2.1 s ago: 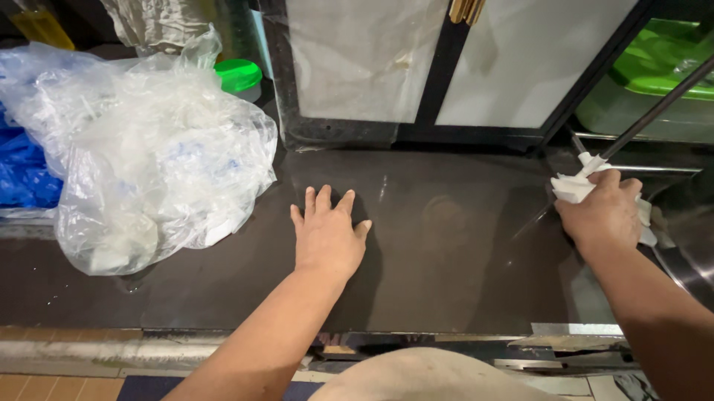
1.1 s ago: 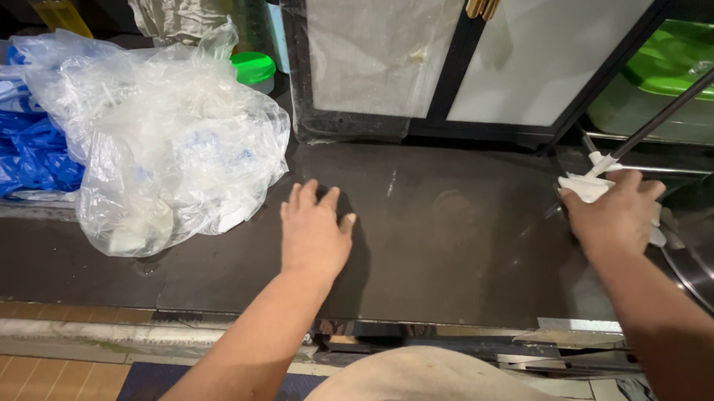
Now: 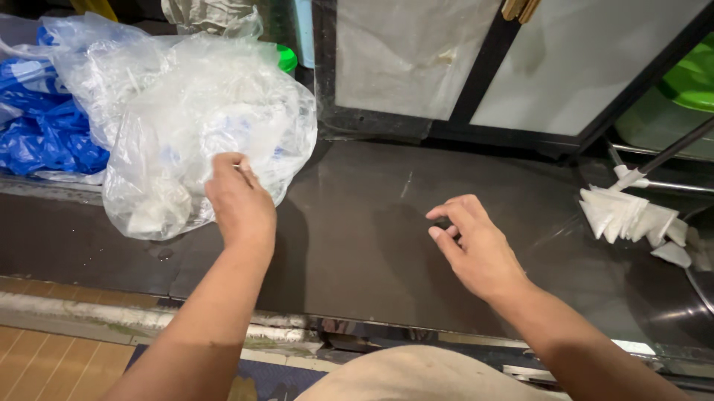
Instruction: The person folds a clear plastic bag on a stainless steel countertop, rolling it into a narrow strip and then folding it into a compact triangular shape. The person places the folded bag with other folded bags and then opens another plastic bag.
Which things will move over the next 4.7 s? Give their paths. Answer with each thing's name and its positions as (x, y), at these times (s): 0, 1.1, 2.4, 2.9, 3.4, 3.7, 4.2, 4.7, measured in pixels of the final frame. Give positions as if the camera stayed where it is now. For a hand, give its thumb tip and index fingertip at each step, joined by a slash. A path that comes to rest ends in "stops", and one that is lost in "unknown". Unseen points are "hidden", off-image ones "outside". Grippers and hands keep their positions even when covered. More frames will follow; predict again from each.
clear plastic bag: (158, 175) (185, 167) (363, 160) (360, 173) (395, 215) (396, 213) (408, 191) (454, 222)
translucent white bag with blue print: (240, 139) (269, 144) (402, 220) (283, 178) (215, 125) (221, 137) stops
left hand: (246, 164)/(240, 161) (300, 183)/(278, 186) (355, 216)/(341, 176) (334, 218)/(350, 179) (241, 155)/(233, 135) (331, 157)/(329, 177) (325, 172)/(325, 182) (380, 189)/(372, 201)
right hand: (434, 233)/(432, 219) (385, 222)/(383, 215) (428, 173)/(410, 187) (454, 193)/(439, 186) (459, 224)/(442, 218) (460, 232)/(444, 220) (509, 226)/(491, 214) (446, 232)/(450, 221)

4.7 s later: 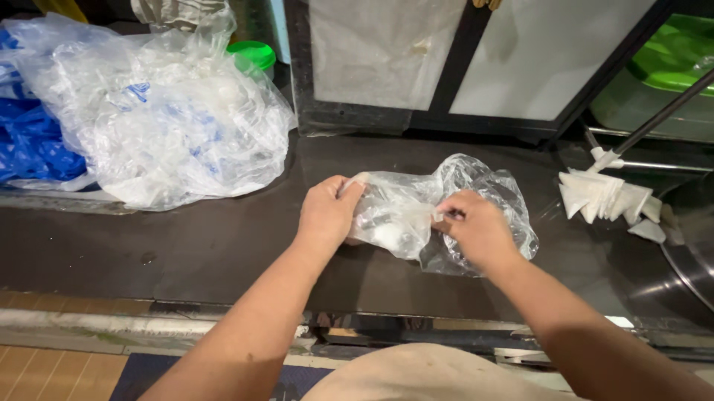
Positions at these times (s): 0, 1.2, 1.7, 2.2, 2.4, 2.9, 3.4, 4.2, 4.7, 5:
clear plastic bag: (437, 212) (428, 190) (434, 200) (431, 199) (429, 217) (399, 235) (390, 256) (402, 248) (407, 249) (413, 247)
left hand: (364, 181)/(356, 194) (333, 174)/(340, 174) (333, 157)/(349, 177) (358, 201)/(346, 168) (361, 188)/(366, 162) (371, 169)/(373, 170) (352, 173)/(360, 175) (333, 153)/(350, 175) (352, 157)/(352, 170) (330, 149)/(339, 166)
right hand: (431, 222)/(435, 211) (488, 183)/(479, 180) (425, 241)/(422, 237) (445, 213)/(449, 206) (424, 232)/(447, 224) (409, 246)/(403, 254) (463, 173)/(451, 192) (487, 167)/(476, 176) (504, 164)/(492, 171) (500, 160)/(494, 168)

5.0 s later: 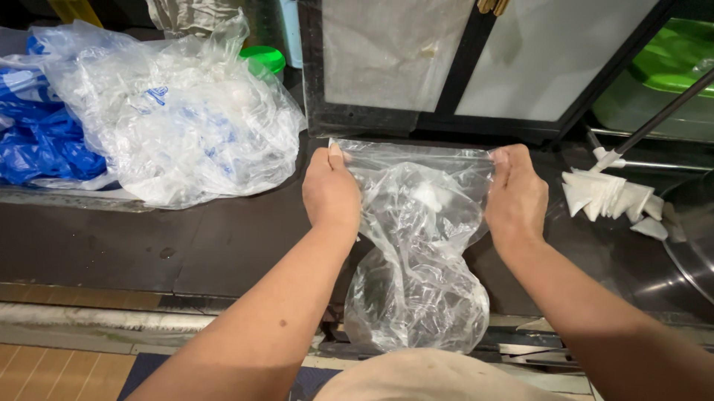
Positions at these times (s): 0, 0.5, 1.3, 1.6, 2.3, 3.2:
clear plastic bag: (416, 243) (408, 245) (417, 246) (423, 243) (428, 233) (429, 218)
left hand: (334, 146)/(343, 163) (337, 145)/(345, 170) (332, 152)/(330, 161) (354, 171)/(354, 163) (345, 202)/(360, 159) (362, 181)/(365, 176)
right hand: (502, 156)/(497, 165) (486, 167)/(469, 187) (490, 187)/(498, 177) (493, 197)/(480, 189) (491, 203)/(478, 180) (489, 212)/(491, 163)

